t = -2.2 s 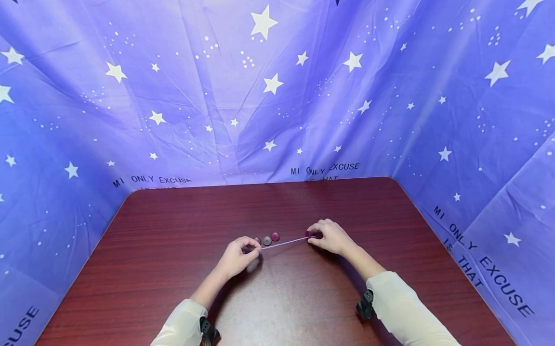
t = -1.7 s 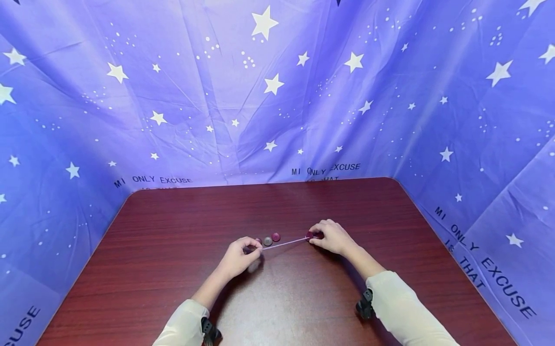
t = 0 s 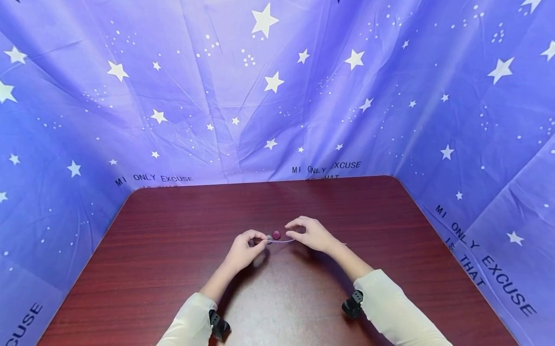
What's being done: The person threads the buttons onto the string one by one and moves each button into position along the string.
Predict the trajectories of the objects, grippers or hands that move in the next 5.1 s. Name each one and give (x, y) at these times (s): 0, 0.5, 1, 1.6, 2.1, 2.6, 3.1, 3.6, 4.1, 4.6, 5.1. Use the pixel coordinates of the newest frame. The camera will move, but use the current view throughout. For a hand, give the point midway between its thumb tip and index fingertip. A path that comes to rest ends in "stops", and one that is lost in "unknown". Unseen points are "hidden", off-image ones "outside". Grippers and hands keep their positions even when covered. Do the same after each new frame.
thin white string: (288, 241) (274, 241) (273, 239) stops
right hand: (290, 232) (277, 238) stops

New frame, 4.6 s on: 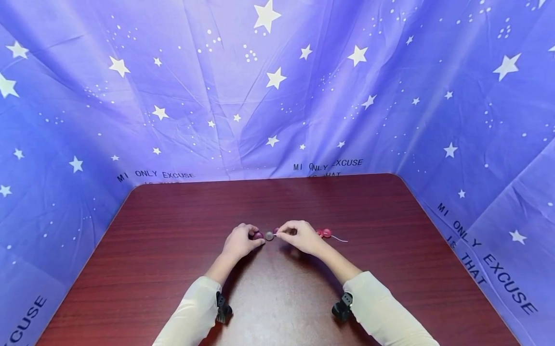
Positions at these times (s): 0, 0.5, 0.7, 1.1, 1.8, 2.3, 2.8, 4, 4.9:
dark red button: (258, 235) (258, 235) (258, 235) (256, 234) (253, 225) (253, 225) (254, 224) (271, 229) (273, 229)
left hand: (264, 238) (264, 238) (264, 239) (262, 237) (257, 229) (258, 228) (258, 226) (274, 231) (276, 231)

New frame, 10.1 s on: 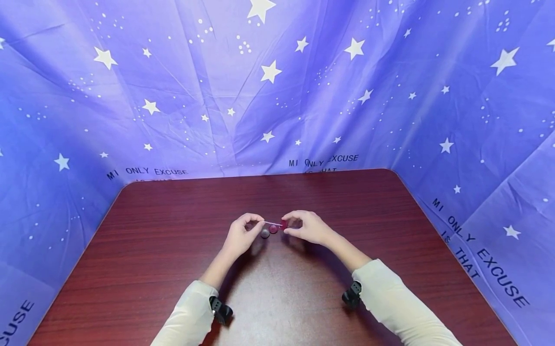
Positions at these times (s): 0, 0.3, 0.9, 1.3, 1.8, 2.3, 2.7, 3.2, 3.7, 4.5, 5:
thin white string: (276, 224) (277, 224) (281, 225) (282, 225) (285, 226) (285, 227) (285, 227) (285, 227) (285, 228) (286, 229) (279, 227)
dark red button: (284, 224) (287, 223) (293, 225) (296, 225) (299, 224) (298, 225) (298, 226) (299, 226) (299, 227) (301, 227) hidden
right hand: (287, 227) (289, 226) (296, 227) (299, 227) (303, 226) (301, 227) (302, 229) (302, 229) (303, 230) (299, 227) (288, 225)

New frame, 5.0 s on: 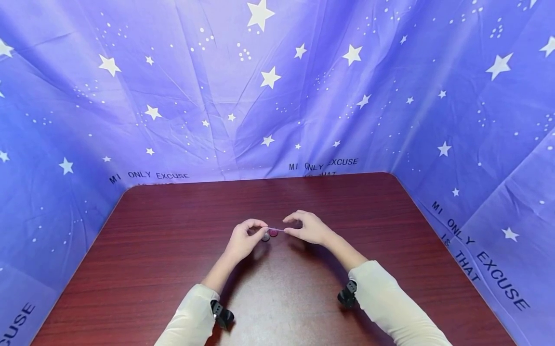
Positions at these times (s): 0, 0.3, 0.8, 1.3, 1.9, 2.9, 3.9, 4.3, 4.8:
right hand: (288, 227) (279, 228) (272, 232) (274, 232) (278, 231) (281, 230) stops

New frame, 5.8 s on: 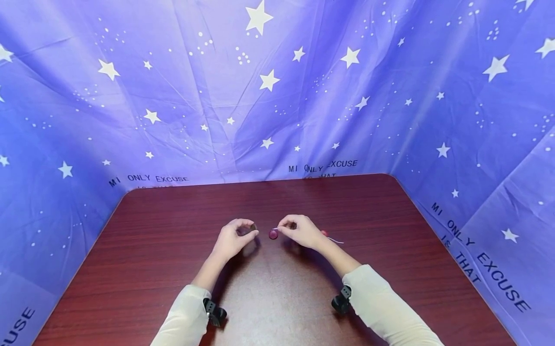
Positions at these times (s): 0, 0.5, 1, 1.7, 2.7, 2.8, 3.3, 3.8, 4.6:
grey button: (254, 227) (257, 227) (263, 228) (268, 229) (270, 229) stops
left hand: (258, 230) (261, 229) (267, 230) (272, 232) (274, 232) stops

